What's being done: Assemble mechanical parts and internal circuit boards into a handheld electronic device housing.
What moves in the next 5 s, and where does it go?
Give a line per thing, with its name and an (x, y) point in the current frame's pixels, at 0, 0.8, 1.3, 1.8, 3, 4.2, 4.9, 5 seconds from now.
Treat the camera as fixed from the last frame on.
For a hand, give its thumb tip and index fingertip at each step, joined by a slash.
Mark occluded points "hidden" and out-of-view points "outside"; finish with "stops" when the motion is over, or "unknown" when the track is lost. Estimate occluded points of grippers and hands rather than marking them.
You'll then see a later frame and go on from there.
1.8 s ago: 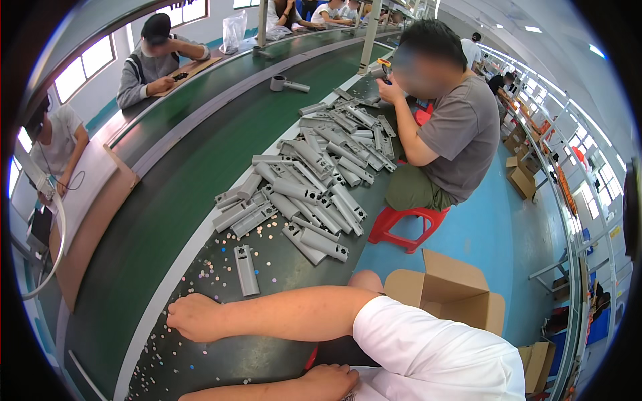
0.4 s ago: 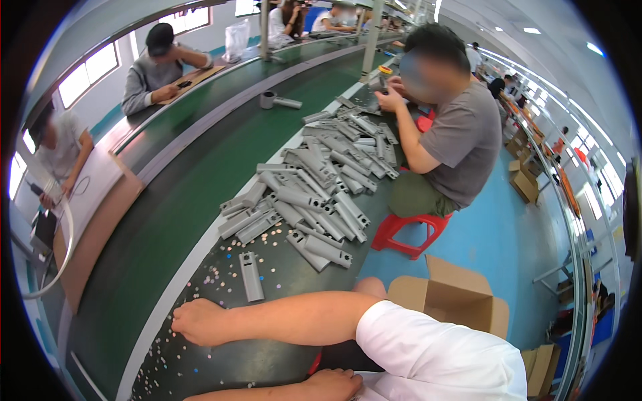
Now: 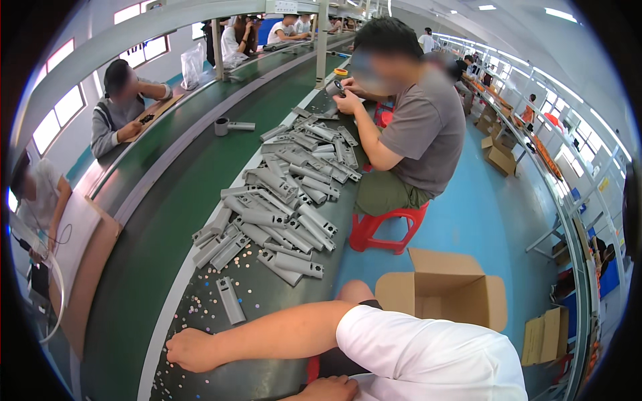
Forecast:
gray handheld fan with closed handle: (232, 125) (232, 125) (232, 125) (232, 125) (232, 125) (190, 161) (74, 245) (74, 245)
left hand: (352, 396)/(350, 387) (354, 398)/(350, 387) (361, 392)/(353, 387) (358, 392)/(353, 387) (361, 392)/(355, 387) (373, 371)/(372, 367) (373, 365)/(371, 365) (371, 369)/(370, 370)
right hand: (181, 362)/(179, 362) (181, 363)/(182, 362) (185, 361)/(183, 359) (184, 361)/(184, 360) (184, 361)/(185, 360) (200, 169)/(203, 159) (102, 278)/(99, 268) (115, 306)/(109, 299)

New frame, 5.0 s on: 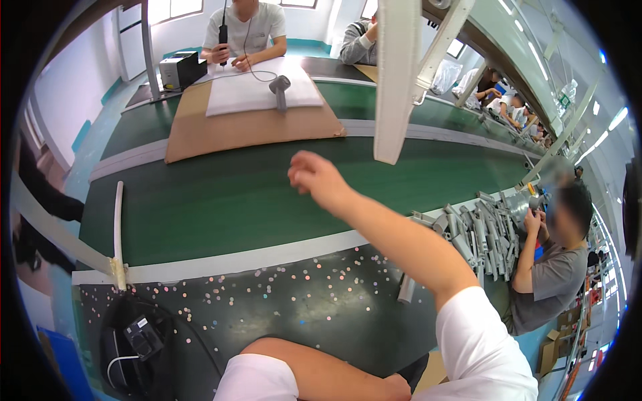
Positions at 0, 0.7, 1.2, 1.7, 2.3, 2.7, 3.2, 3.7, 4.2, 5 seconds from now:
left hand: (400, 400)/(393, 400) outside/(383, 400) outside/(379, 400) stops
right hand: (295, 177)/(290, 166) (294, 312)/(287, 305) (284, 312)/(280, 308) stops

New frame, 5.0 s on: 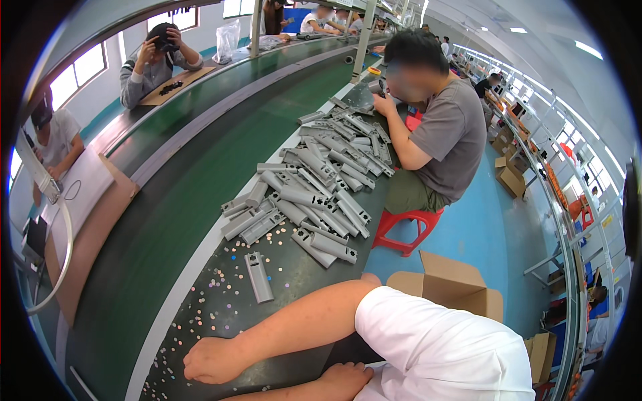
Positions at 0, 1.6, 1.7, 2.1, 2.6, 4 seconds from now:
left hand: (362, 386)/(365, 376) (360, 388)/(367, 376) (361, 387)/(372, 372) (372, 393)/(387, 381) (366, 393)/(382, 375) (383, 395)/(397, 383)

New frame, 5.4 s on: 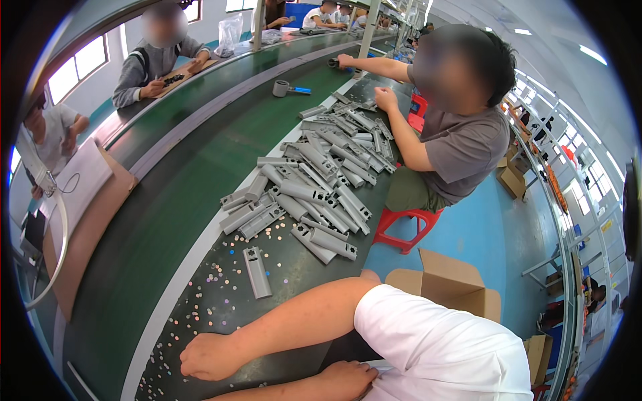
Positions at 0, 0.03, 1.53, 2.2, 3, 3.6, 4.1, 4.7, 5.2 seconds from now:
gray handheld fan with exposed blue battery: (289, 89) (289, 89) (289, 89) (289, 89) (289, 89) (252, 119) (201, 256) outside outside
gray plastic handle cover: (257, 273) (257, 273) (257, 273) (257, 273) (257, 273) (257, 273) (257, 273) (254, 275) (275, 330)
left hand: (368, 384)/(371, 375) (367, 384)/(371, 375) (367, 385)/(369, 376) (369, 384)/(370, 376) (360, 335)/(361, 330) (352, 324)/(354, 319) (258, 297)/(268, 287) outside/(245, 376) outside/(253, 389)

